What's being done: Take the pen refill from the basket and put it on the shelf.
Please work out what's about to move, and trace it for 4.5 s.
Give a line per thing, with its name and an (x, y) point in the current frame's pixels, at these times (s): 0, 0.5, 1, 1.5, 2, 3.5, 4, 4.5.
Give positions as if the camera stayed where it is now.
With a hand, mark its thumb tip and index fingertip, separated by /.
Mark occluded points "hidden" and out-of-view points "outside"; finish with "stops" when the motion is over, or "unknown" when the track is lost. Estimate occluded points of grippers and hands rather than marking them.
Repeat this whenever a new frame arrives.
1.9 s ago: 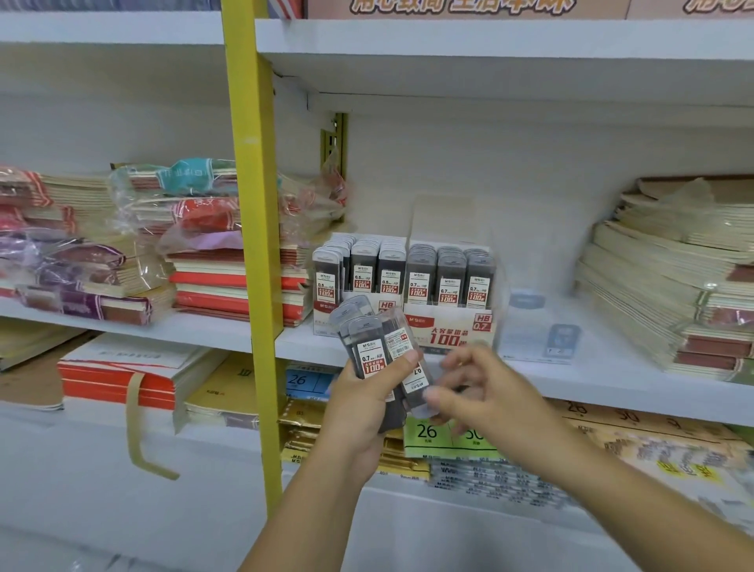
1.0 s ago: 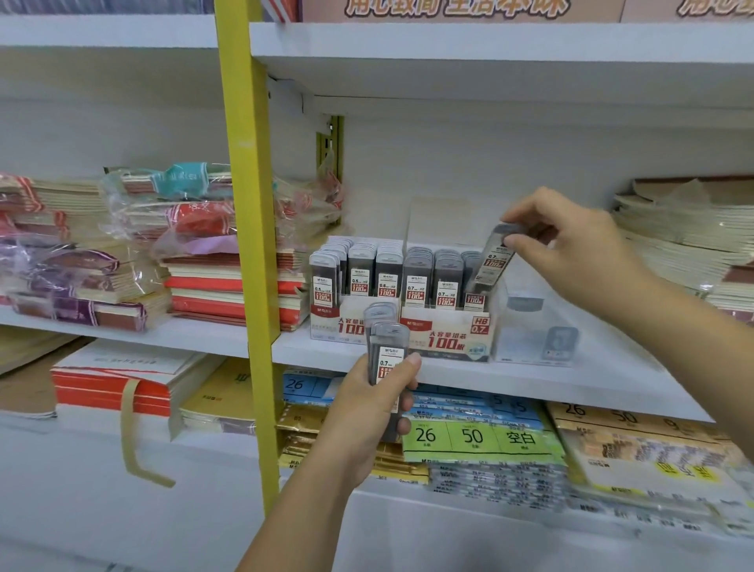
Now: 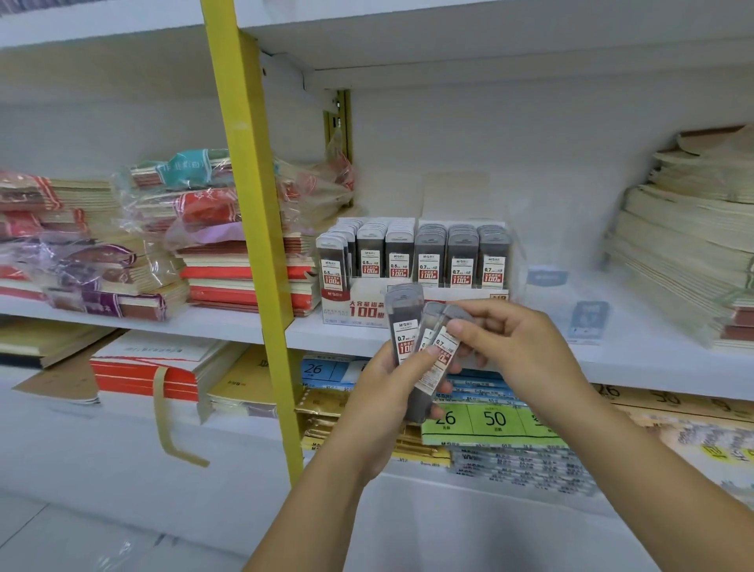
bunch of grey refill cases: (409, 344) (390, 334) (392, 332) (401, 333) (386, 336) (397, 333) (375, 329) (369, 328)
grey refill case: (438, 351) (506, 233) (490, 257) (476, 256) (476, 256) hidden hidden hidden
grey refill case: hidden (408, 338) (410, 336) (420, 337) (482, 245) (496, 268) stops
grey refill case: hidden hidden hidden hidden hidden (404, 336) (440, 244) (426, 274)
left hand: (437, 345)/(443, 337) (399, 337)/(409, 321) (400, 333)/(410, 317) (413, 337)/(422, 319) (393, 334)/(408, 326) (410, 337)/(415, 325) (382, 323)/(399, 321) (368, 325)/(377, 313)
right hand: (446, 322)/(440, 304) (537, 205)/(543, 183) (489, 233)/(499, 214) (477, 261)/(462, 245) (497, 224)/(498, 196) (500, 224)/(489, 217) (458, 216)/(460, 205) (419, 252)/(426, 237)

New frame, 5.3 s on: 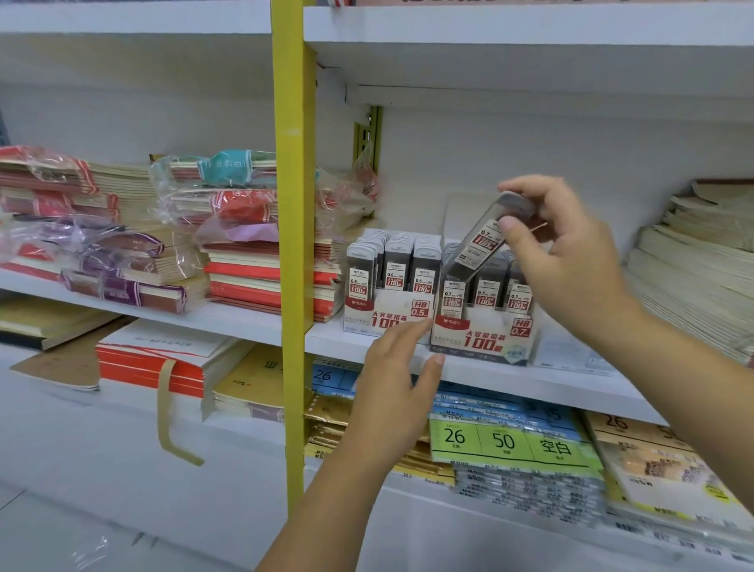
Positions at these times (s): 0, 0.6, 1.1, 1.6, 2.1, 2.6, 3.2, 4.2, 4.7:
bunch of grey refill cases: (485, 239) (486, 281) (489, 288) stops
left hand: (439, 351)/(433, 313) (448, 361)/(437, 313) (446, 533)/(443, 495) outside outside outside outside outside outside
right hand: (504, 219)/(498, 189) (463, 277)/(458, 246) (517, 501)/(509, 496) outside outside outside outside outside outside

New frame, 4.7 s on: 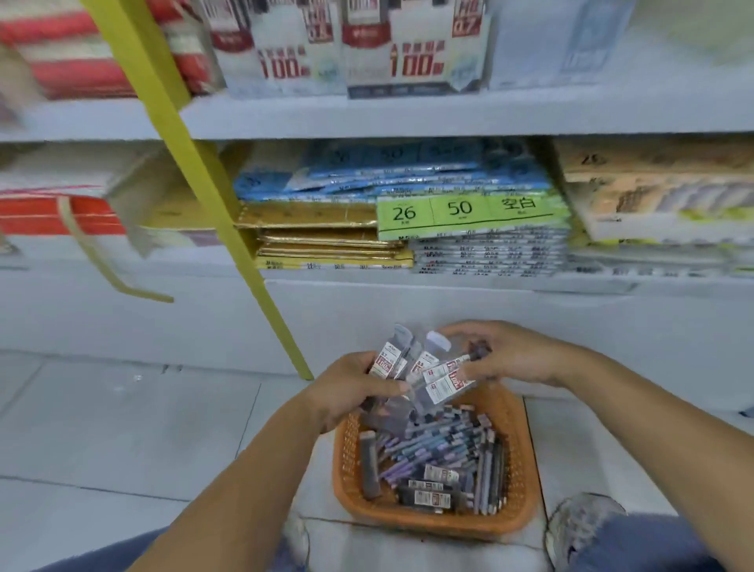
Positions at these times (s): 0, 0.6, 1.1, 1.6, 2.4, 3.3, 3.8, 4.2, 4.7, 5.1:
bunch of grey refill cases: (398, 368) (379, 235) (360, 173) (312, 106) (318, 107) (348, 111) (309, 102) (245, 110) (246, 99) (258, 100)
grey refill case: (448, 381) (425, 227) (411, 153) outside outside stops
grey refill case: hidden hidden hidden (302, 51) outside outside outside hidden hidden hidden
clear-capped refill case: hidden hidden hidden hidden hidden (365, 68) outside outside outside outside
grey refill case: hidden hidden hidden hidden hidden hidden hidden hidden (196, 64) (226, 38)
left hand: (407, 393)/(408, 376) (412, 247)/(412, 216) (384, 167)/(370, 131) (313, 94)/(292, 62) (339, 66)/(322, 48) (365, 90)/(358, 67) (319, 66)/(314, 79) (228, 88)/(227, 66) (213, 72)/(191, 34) (247, 65)/(236, 36)
right hand: (459, 375)/(436, 337) (425, 212)/(430, 134) (421, 91)/(433, 45) outside outside outside outside outside outside outside

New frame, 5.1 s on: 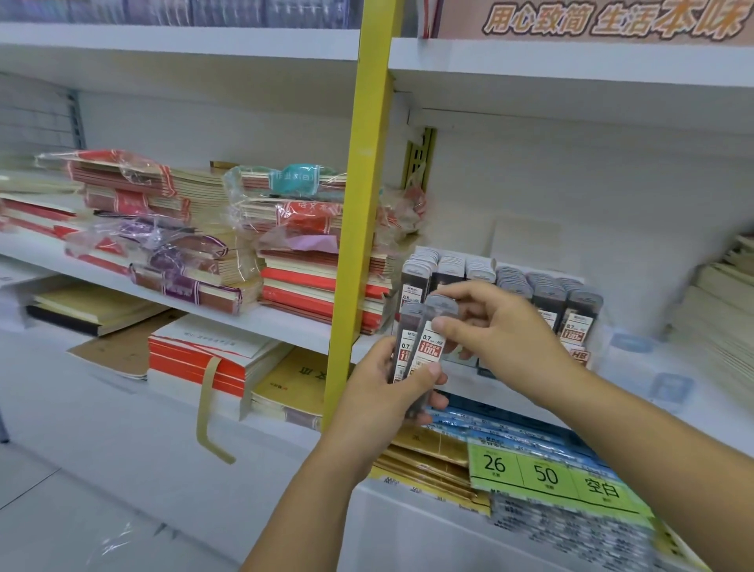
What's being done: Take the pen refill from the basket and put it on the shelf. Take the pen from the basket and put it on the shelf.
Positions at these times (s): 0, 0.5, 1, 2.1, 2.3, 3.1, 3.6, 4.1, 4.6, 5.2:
bunch of grey refill cases: (408, 351) (434, 359) (453, 360) (568, 307) (550, 316) (536, 321) stops
grey refill case: (431, 344) (575, 289) (548, 323) hidden hidden hidden hidden hidden hidden hidden
left hand: (435, 357)/(431, 338) (444, 360)/(454, 349) (466, 365)/(476, 353) (505, 379)/(492, 324) (504, 379)/(491, 323) outside outside outside outside outside
right hand: (430, 318)/(428, 293) (576, 273)/(580, 249) (547, 310)/(557, 290) (575, 287)/(585, 269) (555, 291)/(563, 277) outside outside outside outside outside

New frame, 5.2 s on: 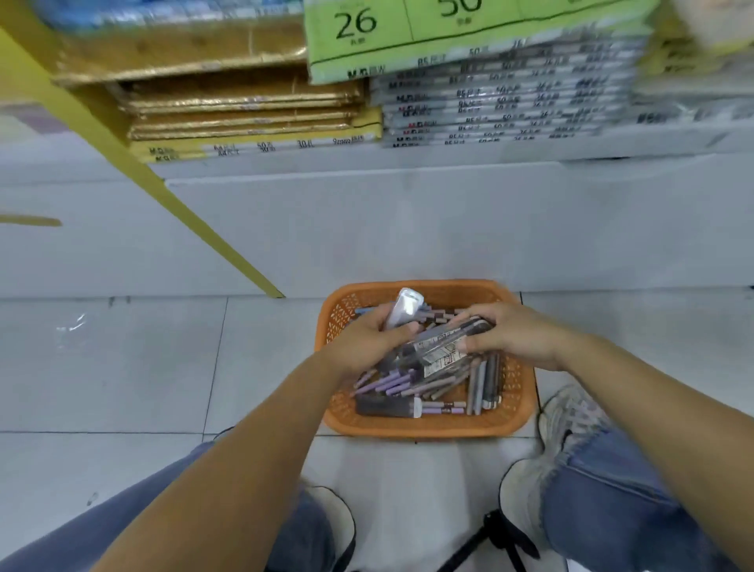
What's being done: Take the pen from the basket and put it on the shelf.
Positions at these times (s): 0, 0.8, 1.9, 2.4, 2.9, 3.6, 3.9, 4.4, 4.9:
bunch of grey refill cases: (430, 346) outside hidden hidden hidden hidden hidden hidden hidden
left hand: (417, 326)/(420, 315) outside unknown
right hand: (457, 350)/(446, 331) outside unknown

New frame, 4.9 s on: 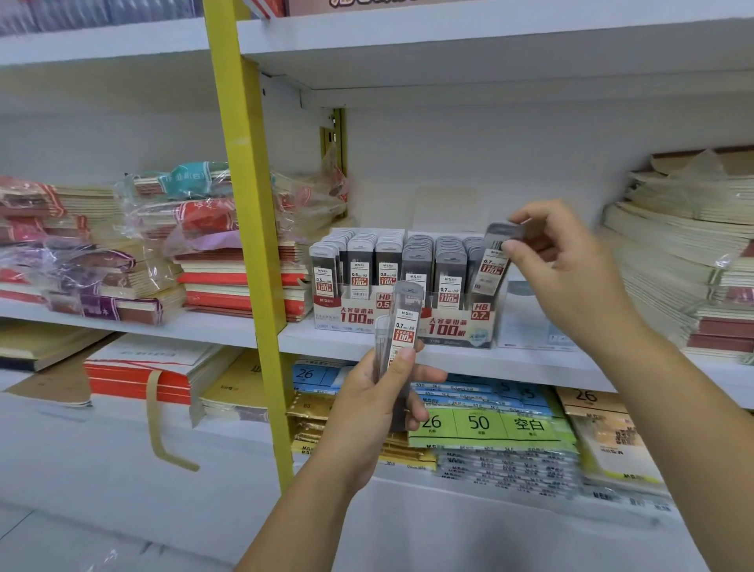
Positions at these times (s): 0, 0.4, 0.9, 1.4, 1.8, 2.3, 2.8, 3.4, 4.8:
bunch of grey refill cases: (401, 346) (403, 346) (404, 359) (409, 362) (410, 361) (424, 356) (434, 339) (351, 259) hidden
grey refill case: (492, 262) (482, 282) hidden hidden hidden hidden hidden hidden hidden
grey refill case: (404, 334) (412, 335) (446, 309) (492, 267) (483, 282) (482, 269) (482, 269) hidden hidden
left hand: (413, 348)/(423, 341) (419, 349)/(429, 344) (430, 345)/(438, 336) (420, 355)/(430, 349) (418, 352)/(430, 344) (443, 352)/(448, 318) (431, 367)/(427, 328) (345, 334)/(311, 282) outside
right hand: (504, 242)/(510, 222) (492, 269)/(495, 245) (461, 276)/(468, 248) (492, 249)/(498, 228) (488, 271)/(487, 246) (424, 318)/(417, 314) (446, 301)/(449, 289) (352, 236)/(352, 227) outside

